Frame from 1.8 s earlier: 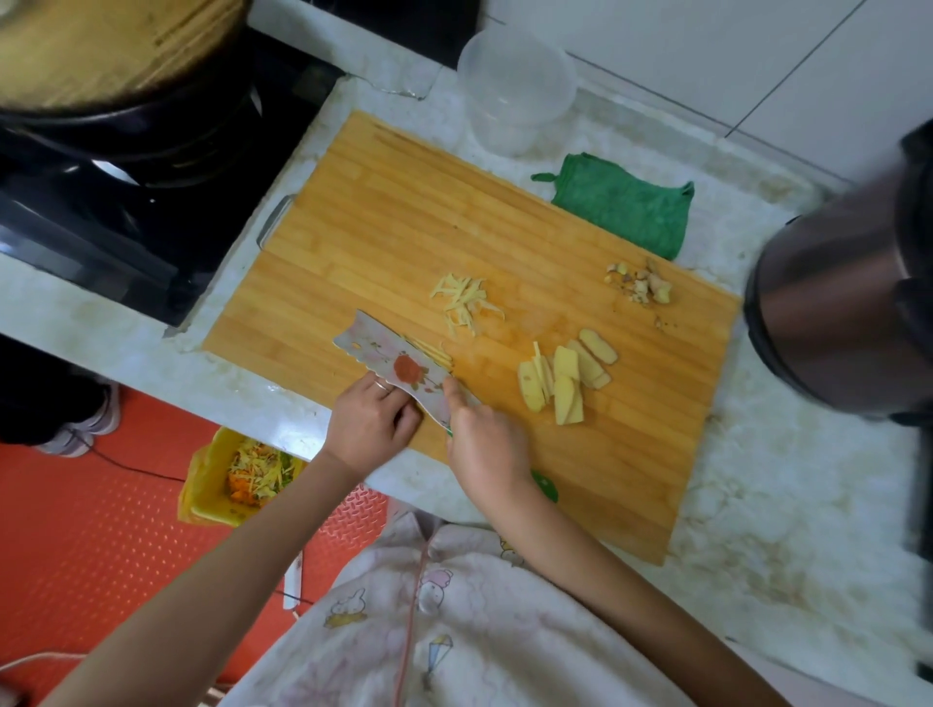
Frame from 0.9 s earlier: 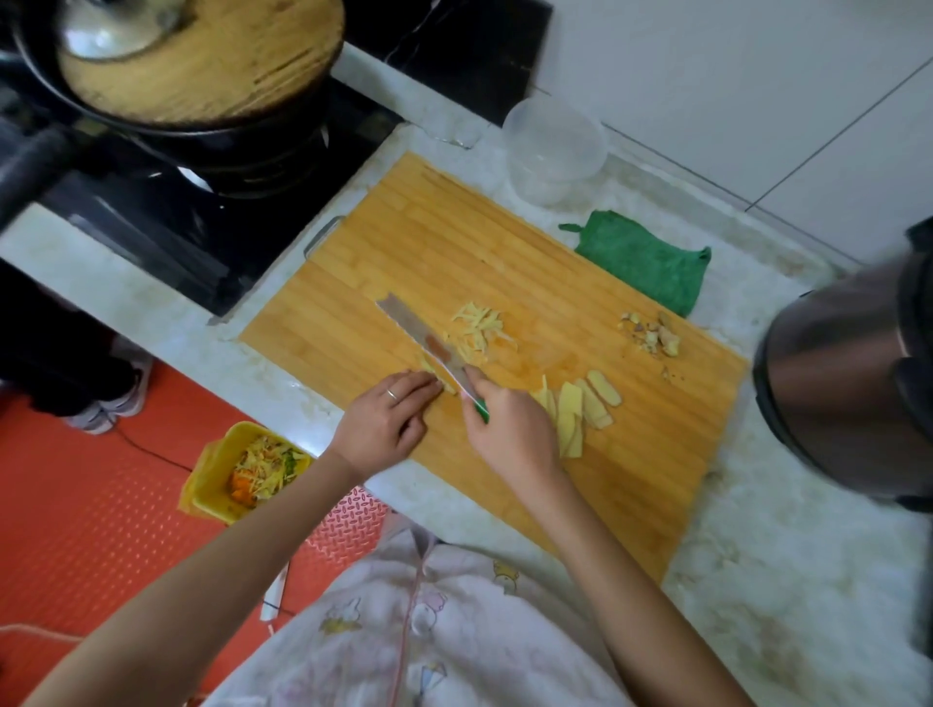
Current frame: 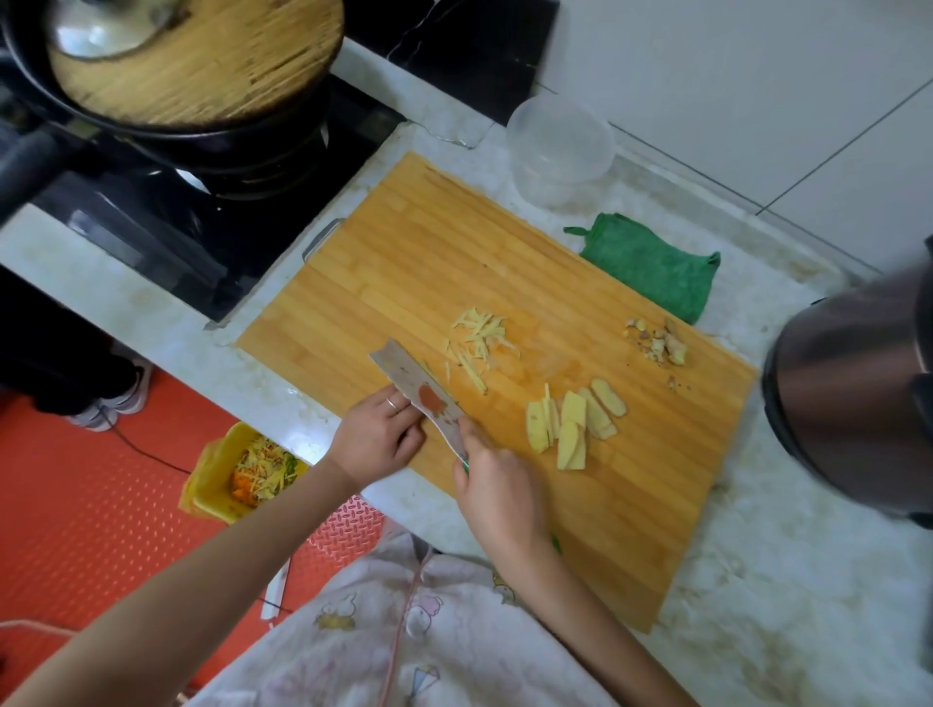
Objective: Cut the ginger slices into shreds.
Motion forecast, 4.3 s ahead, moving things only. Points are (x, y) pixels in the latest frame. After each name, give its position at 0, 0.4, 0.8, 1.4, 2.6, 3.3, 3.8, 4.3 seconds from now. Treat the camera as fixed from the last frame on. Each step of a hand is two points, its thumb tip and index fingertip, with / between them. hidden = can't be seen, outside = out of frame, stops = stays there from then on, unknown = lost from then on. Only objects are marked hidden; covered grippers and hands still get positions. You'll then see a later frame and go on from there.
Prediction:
green-handled kitchen knife: (445, 415) (444, 413) (444, 417) (443, 417) (462, 381) (437, 414) stops
left hand: (414, 411)/(421, 415) (412, 413)/(417, 420) (412, 412)/(418, 419) (413, 414)/(421, 416) (416, 419)/(435, 394) (410, 410)/(414, 414) (413, 413)/(420, 409) (409, 413)/(421, 406)
right hand: (457, 444)/(464, 393) (456, 445)/(463, 392) (457, 447)/(464, 396) (458, 447)/(466, 395) (478, 410)/(472, 372) (457, 444)/(457, 388) (454, 485)/(447, 414) (454, 448)/(448, 386)

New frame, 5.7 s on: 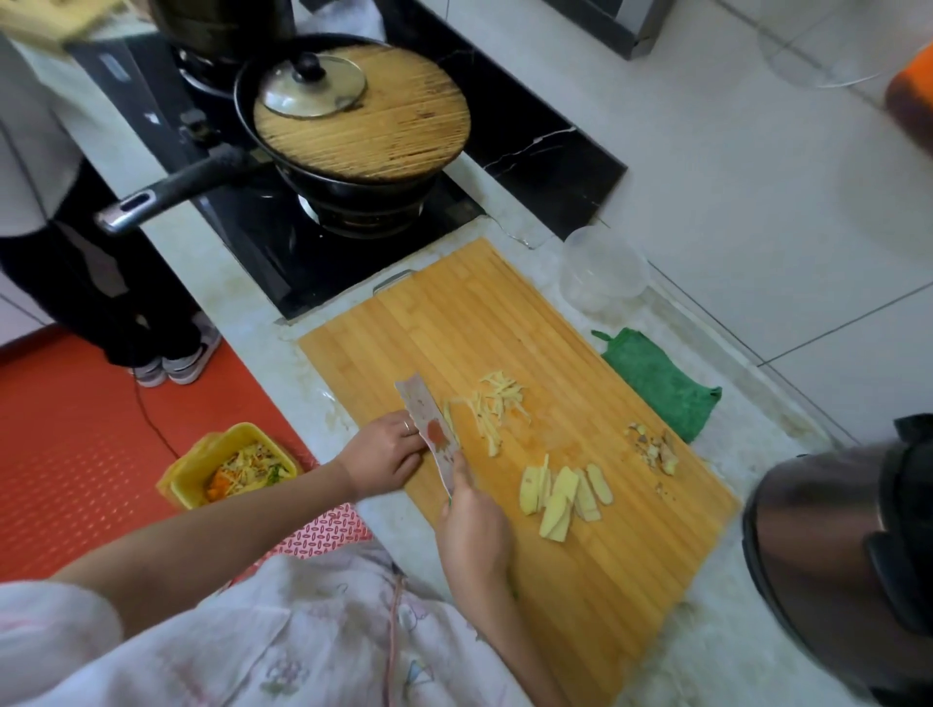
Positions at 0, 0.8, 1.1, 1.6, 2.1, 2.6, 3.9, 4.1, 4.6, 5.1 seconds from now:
green-handled kitchen knife: (443, 450) (448, 449) (455, 449) (455, 451) (457, 450) (473, 396) (464, 405) (478, 439) (456, 442) (456, 443)
left hand: (422, 446)/(432, 448) (423, 449)/(435, 443) (426, 455)/(435, 447) (427, 454)/(424, 457) (424, 458)/(441, 444) (423, 461)/(446, 443) (424, 459)/(446, 439) (424, 458)/(450, 438) (424, 454)/(434, 447) (425, 452)/(440, 441)
right hand: (456, 488)/(463, 432) (468, 491)/(473, 433) (477, 490)/(478, 433) (473, 492)/(482, 438) (476, 489)/(480, 438) (463, 421)/(458, 411) (466, 427)/(461, 422) (479, 462)/(477, 447) (459, 476)/(464, 457) (465, 475)/(465, 456)

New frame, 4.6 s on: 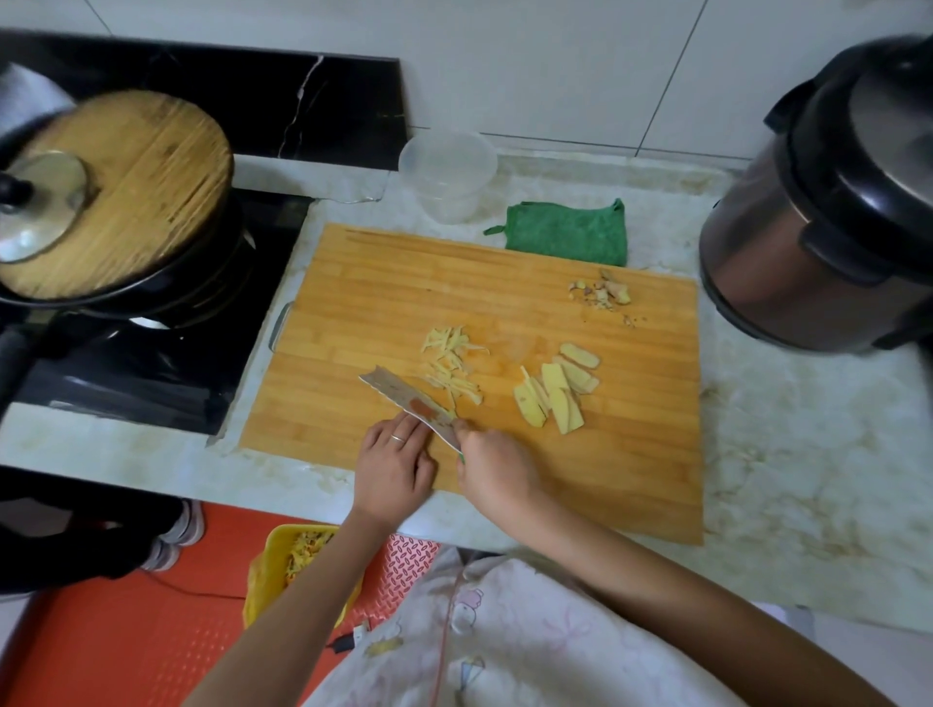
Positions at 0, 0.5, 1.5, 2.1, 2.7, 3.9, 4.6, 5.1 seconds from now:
green-handled kitchen knife: (439, 420) (439, 420) (445, 421) (436, 421) (439, 422) (455, 365) (524, 357) (536, 346)
left hand: (422, 449)/(427, 435) (422, 447)/(429, 426) (420, 449)/(430, 422) (421, 447)/(430, 427) (421, 447)/(429, 428) (425, 453)/(437, 417) (453, 404)/(460, 396) (460, 386)/(463, 361)
right hand: (461, 445)/(455, 426) (467, 440)/(456, 423) (462, 438)/(455, 425) (461, 447)/(451, 404) (463, 449)/(453, 405) (477, 387)/(477, 396) (543, 384)/(527, 384) (557, 384)/(547, 335)

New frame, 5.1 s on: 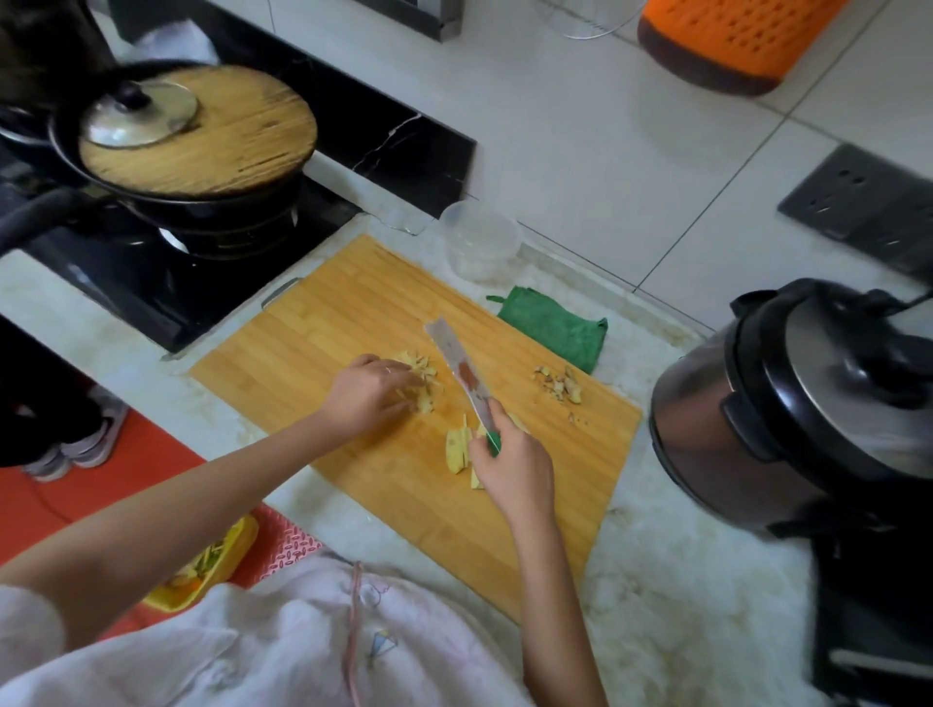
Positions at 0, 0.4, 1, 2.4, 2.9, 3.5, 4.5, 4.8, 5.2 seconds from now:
green-handled kitchen knife: (477, 394) (474, 407) (486, 421) (571, 419) (531, 407) (563, 377) (578, 388) (575, 388) (571, 396)
broad ginger slices: (482, 468) (482, 468) (482, 468) (483, 436) (470, 386) (502, 382) (517, 383) (513, 389) (519, 391)
left hand: (403, 406)/(414, 385) (406, 330)/(417, 312) (417, 350)/(418, 352) (486, 437)/(489, 431) (468, 390)/(472, 378) (491, 384)/(496, 366) (498, 381)/(491, 384) (496, 389)/(495, 376) (497, 405)/(508, 373)
right hand: (480, 432)/(491, 390) (496, 446)/(485, 392) (511, 473)/(501, 416) (559, 455)/(579, 423) (516, 448)/(527, 412) (515, 380)/(510, 388) (528, 381)/(527, 389) (525, 381)/(522, 390) (527, 389)/(525, 397)

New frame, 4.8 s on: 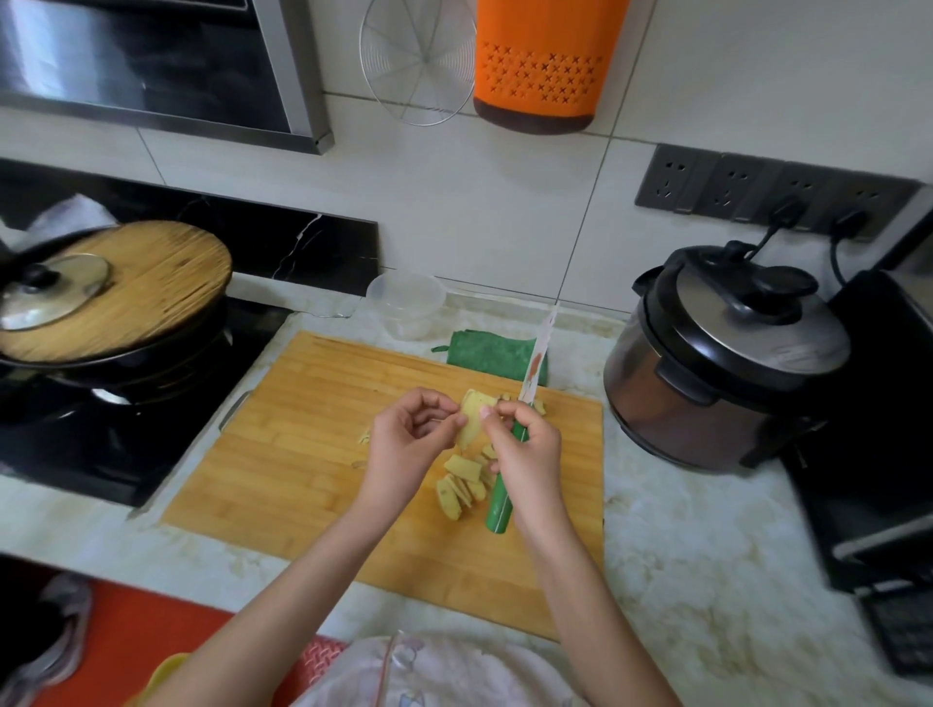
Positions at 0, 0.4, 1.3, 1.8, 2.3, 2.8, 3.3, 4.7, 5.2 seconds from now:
green-handled kitchen knife: (526, 396) (526, 405) (525, 440) (492, 429) (500, 432) (479, 424) (470, 427) (412, 494) (413, 506)
broad ginger slices: (475, 417) (481, 417) (436, 459) (424, 476) (449, 463) (443, 443) (427, 457) (353, 530) (352, 528)
oblong ginger slice: (464, 468) (464, 468) (464, 468) (461, 466) (460, 457) (446, 440) (430, 455) (354, 528) (353, 526)
left hand: (461, 422)/(456, 411) (467, 435)/(466, 404) (435, 466)/(427, 458) (420, 486)/(417, 483) (447, 476)/(442, 470) (440, 454)/(432, 419) (422, 466)/(418, 452) (364, 549)/(357, 497) (365, 551)/(340, 505)
right hand: (484, 407)/(483, 414) (487, 412)/(488, 420) (503, 460)/(484, 435) (461, 471)/(464, 453) (474, 460)/(466, 444) (463, 453)/(454, 423) (456, 453)/(448, 420) (411, 526)/(412, 455) (413, 536)/(409, 475)

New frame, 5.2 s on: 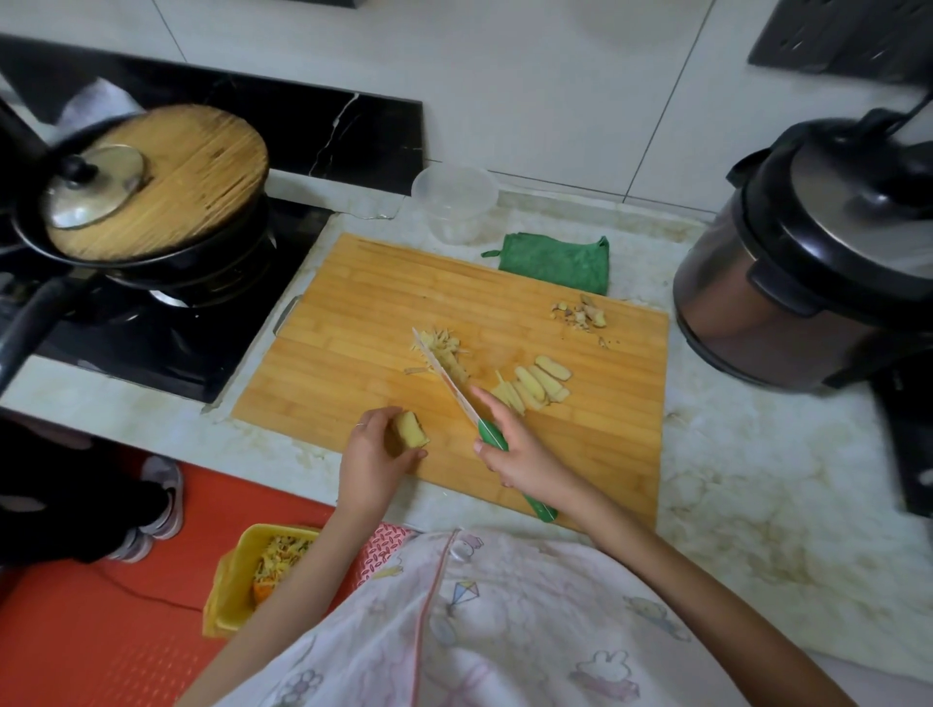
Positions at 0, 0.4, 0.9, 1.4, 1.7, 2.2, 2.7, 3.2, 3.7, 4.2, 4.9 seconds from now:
green-handled kitchen knife: (471, 413) (455, 433) (448, 446) (456, 417) (455, 418) (463, 406) (454, 414) (455, 410) (442, 420) (437, 423) (434, 418)
broad ginger slices: (410, 430) (410, 430) (412, 433) (420, 409) (421, 410) (419, 409) (419, 408) (420, 410) (417, 403) (414, 400) hidden
oblong ginger slice: (411, 429) (411, 429) (413, 431) (422, 409) (422, 408) (420, 408) (421, 407) (422, 410) (418, 403) hidden hidden
left hand: (423, 452)/(397, 408) (429, 457)/(397, 411) (398, 454)/(397, 433) (411, 424)/(407, 408) (415, 426)/(406, 413) (426, 427)/(404, 402) (423, 422)/(406, 403) (423, 426)/(407, 404) (416, 433)/(418, 416) (407, 431)/(412, 430) (403, 423)/(408, 428)
right hand: (472, 440)/(467, 382) (458, 456)/(452, 413) (458, 466)/(436, 431) (468, 438)/(446, 406) (456, 443)/(445, 404) (456, 421)/(453, 398) (448, 429)/(448, 405) (465, 425)/(446, 399) (474, 446)/(444, 404) (464, 447)/(442, 402) (458, 442)/(435, 394)

